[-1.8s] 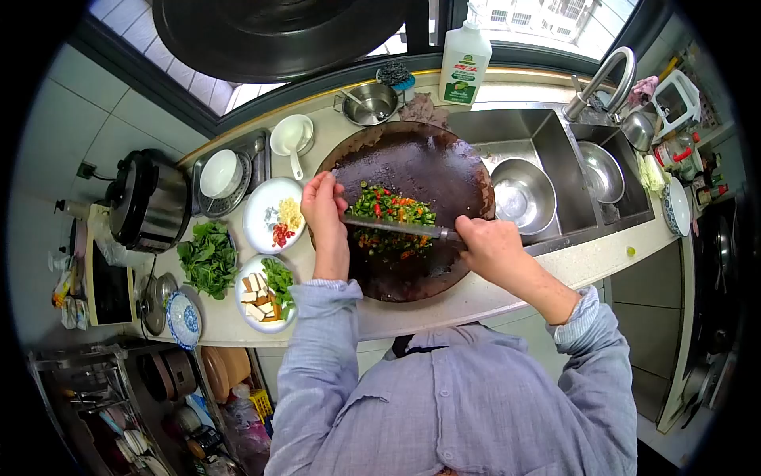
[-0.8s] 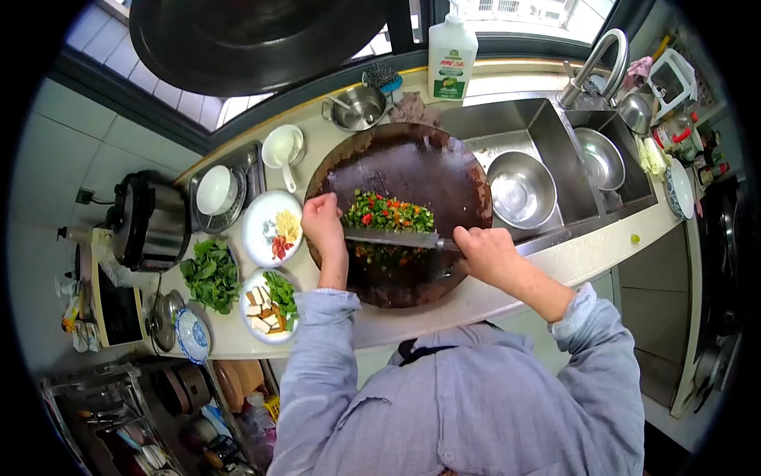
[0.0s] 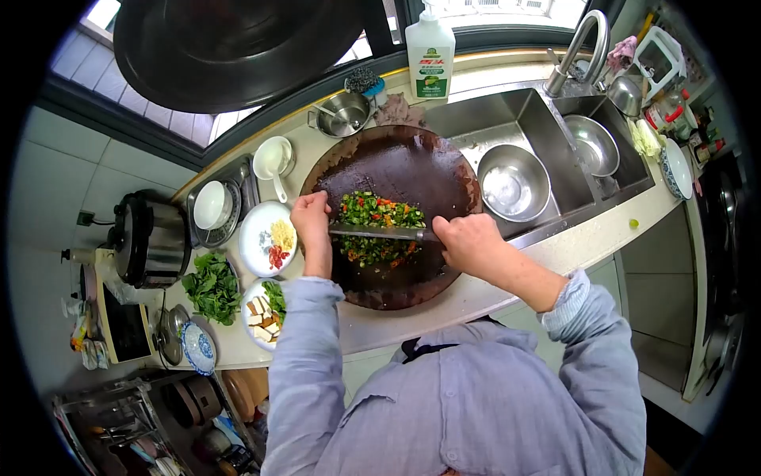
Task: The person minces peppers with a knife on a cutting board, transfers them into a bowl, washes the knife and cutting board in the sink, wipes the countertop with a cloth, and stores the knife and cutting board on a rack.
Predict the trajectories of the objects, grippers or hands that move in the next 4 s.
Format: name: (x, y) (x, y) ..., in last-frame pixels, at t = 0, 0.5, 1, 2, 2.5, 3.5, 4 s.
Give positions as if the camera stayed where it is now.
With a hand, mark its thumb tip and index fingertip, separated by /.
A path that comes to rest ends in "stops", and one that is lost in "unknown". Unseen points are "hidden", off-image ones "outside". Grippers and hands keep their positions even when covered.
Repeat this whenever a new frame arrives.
steel cleaver with dark handle: (386, 232) (383, 216) (383, 205) (431, 180) (404, 204) (431, 220) (410, 247)
chopped green and red peppers: (379, 225) (379, 225) (379, 225) (379, 225) (379, 225) (379, 225) (400, 279)
left hand: (324, 191)/(323, 194) (320, 171)/(318, 177) (319, 165)/(318, 169) (487, 276)/(488, 267) (429, 253)/(428, 245) (324, 216)/(311, 208) (381, 255)/(383, 239)
right hand: (448, 247)/(450, 233) (442, 231)/(444, 222) (447, 218)/(447, 205) (493, 220)/(493, 205) (466, 235)/(473, 218) (460, 289)/(475, 274) (440, 315)/(455, 302)

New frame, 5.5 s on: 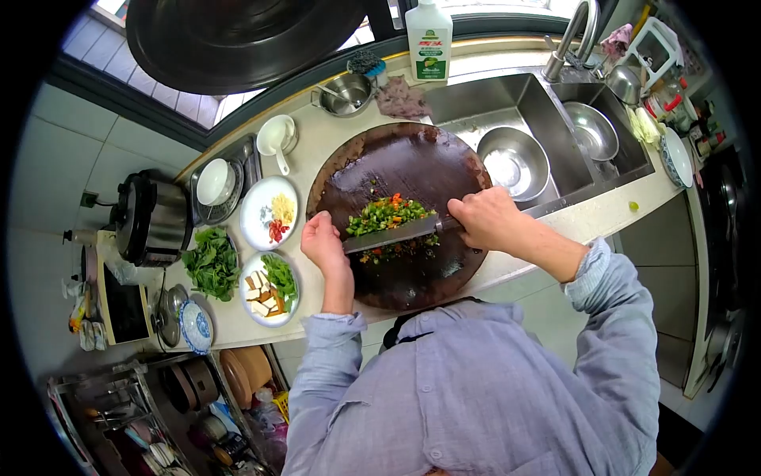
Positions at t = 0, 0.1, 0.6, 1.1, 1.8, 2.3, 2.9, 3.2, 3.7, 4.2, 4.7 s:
steel cleaver with dark handle: (398, 233) (403, 230) (403, 218) (394, 228) (375, 227) (471, 194) (427, 196) (390, 221) (398, 204) (416, 173) (397, 206)
left hand: (324, 211)/(325, 213) (329, 206)/(331, 209) (330, 190)/(332, 193) (318, 196)/(320, 200) (304, 206)/(306, 202) (368, 190)/(372, 179) (375, 207)/(373, 198) (325, 165)/(330, 164) (339, 165)/(341, 168) (358, 121)/(357, 123) (342, 157)/(342, 160)
right hand: (469, 230)/(467, 214) (469, 231)/(469, 216) (471, 221)/(470, 210) (458, 234)/(458, 222) (447, 232)/(447, 221) (493, 264)/(502, 261) (453, 270)/(462, 266) (454, 254)/(461, 238) (466, 223)/(469, 208) (478, 202)/(483, 189) (453, 235)/(463, 216)

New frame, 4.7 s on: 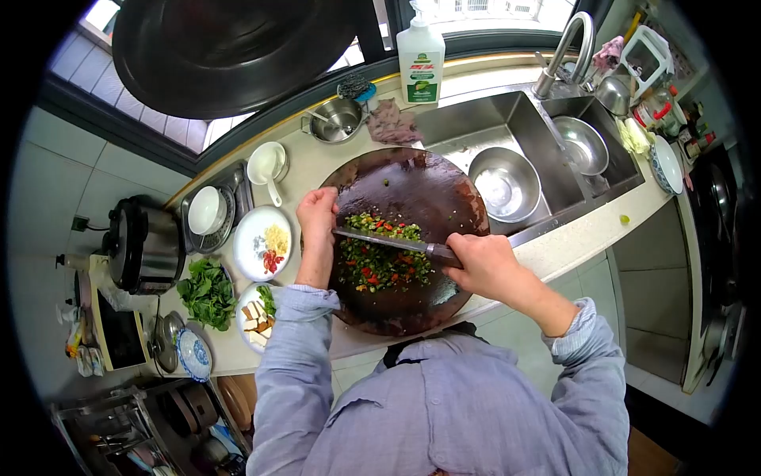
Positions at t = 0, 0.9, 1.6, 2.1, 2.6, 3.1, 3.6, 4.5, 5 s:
steel cleaver with dark handle: (392, 242) (450, 239) (390, 264) (398, 251) (389, 250) (392, 262) (381, 258) (385, 239) (389, 236)
left hand: (335, 190)/(335, 193) (384, 206)/(386, 201) (327, 212)/(327, 214) (335, 199)/(335, 200) (325, 202)/(327, 205) (323, 213)/(324, 215) (313, 219)/(313, 222) (319, 202)/(320, 205) (324, 197)/(324, 201)
right hand: (449, 270)/(459, 252) (469, 305)/(473, 304) (448, 290)/(455, 274) (456, 278)/(463, 262) (452, 273)/(458, 255) (458, 283)/(463, 266) (452, 269)/(450, 255) (458, 247)/(459, 236) (458, 245)/(458, 236)

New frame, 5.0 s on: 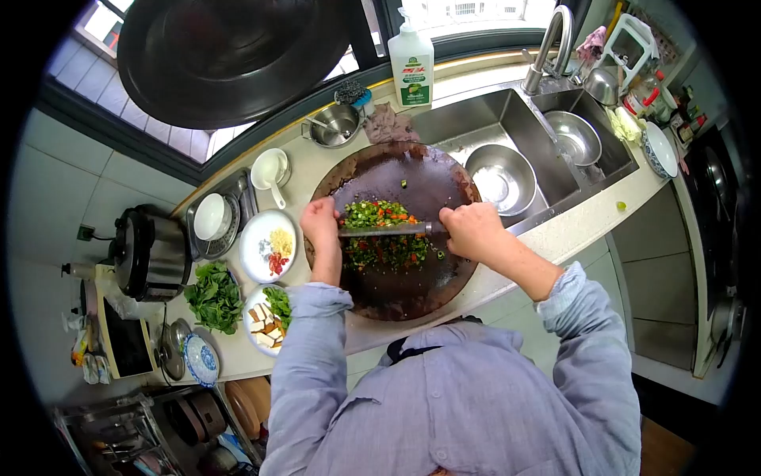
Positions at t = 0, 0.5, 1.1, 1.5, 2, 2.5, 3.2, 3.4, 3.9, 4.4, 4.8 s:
steel cleaver with dark handle: (390, 230) (393, 237) (389, 228) (389, 227) (403, 244) (431, 250) (402, 212) (455, 212) (430, 212) (439, 213) (441, 213)
left hand: (326, 197)/(326, 201) (330, 205)/(332, 208) (330, 195)/(331, 199) (331, 194)/(332, 198) (367, 228)/(366, 217) (393, 223)/(390, 212) (368, 225)/(350, 208) (358, 201)/(346, 185) (358, 226)/(357, 213) (323, 236)/(316, 228) (279, 251)/(280, 254)
right hand: (456, 234)/(456, 226) (457, 245)/(457, 235) (458, 234)/(458, 224) (460, 232)/(459, 223) (464, 257)/(463, 247) (503, 251)/(507, 251) (453, 258)/(463, 235) (475, 285)/(489, 274) (456, 274)/(459, 271) (473, 256)/(472, 267) (475, 256)/(475, 268)

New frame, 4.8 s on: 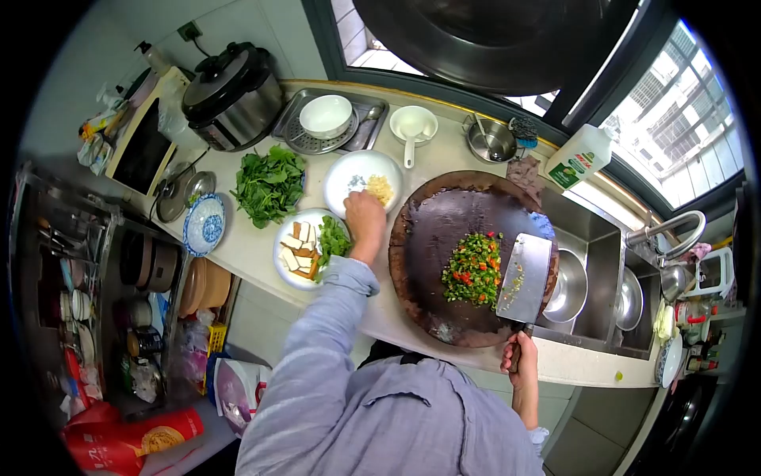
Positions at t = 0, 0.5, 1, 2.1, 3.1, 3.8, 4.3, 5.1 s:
steel cleaver with dark handle: (524, 281) (525, 279) (524, 279) (528, 274) (535, 305) (492, 310) (482, 309) (482, 309)
blue and white patterned bowl: (204, 224) (204, 224) (204, 224) (206, 223) (469, 202) (466, 203) (466, 203) (575, 235)
chopped green and red peppers: (473, 269) (473, 269) (473, 269) (473, 269) (473, 269) (490, 272) stops
sliced red chili and minced garlic: (376, 190) (382, 198) (388, 206) stops
left hand: (373, 197)/(370, 200) (388, 183)/(383, 174) (369, 178)/(372, 171) (207, 239)/(214, 237) (442, 214)/(442, 210) (494, 284)/(488, 261) (454, 255)/(452, 246) (436, 249)/(436, 239)
right hand: (522, 332)/(513, 341) (522, 330)/(513, 340) (522, 331)/(512, 341) (521, 328)/(523, 332) (526, 358)/(520, 364) (480, 358)/(479, 364) (490, 335)/(501, 347) (569, 261)/(563, 261)

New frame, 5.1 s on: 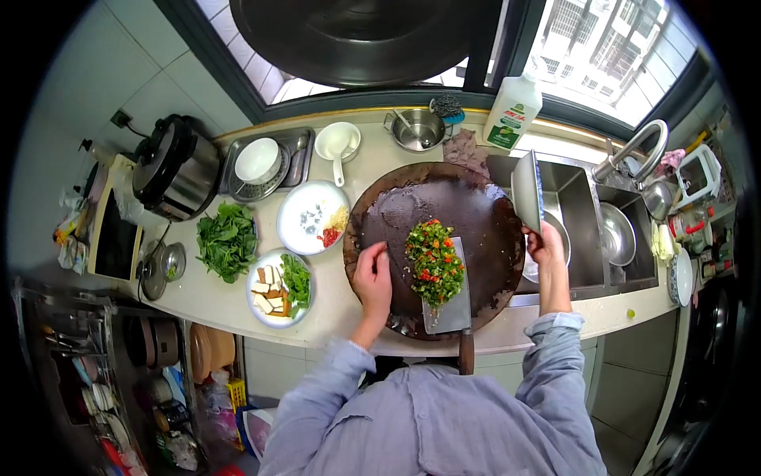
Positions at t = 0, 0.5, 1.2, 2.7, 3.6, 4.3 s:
steel cleaver with dark handle: (448, 297) (448, 297) (460, 306) (507, 252) (428, 285) (507, 247)
blue and white patterned bowl: (528, 193) (436, 179) stops
chopped green and red peppers: (434, 261) (434, 261) (450, 260) (433, 183) stops
left hand: (383, 256)/(381, 247) (429, 246)/(428, 229) (462, 282)/(454, 256) (400, 186)/(406, 195) (424, 271)/(414, 256) (394, 186)/(388, 189)
right hand: (533, 220)/(527, 222) (468, 196)/(469, 206) (459, 356)/(464, 347) (514, 316)/(519, 302) (448, 350)/(453, 330) (512, 318)/(519, 301)

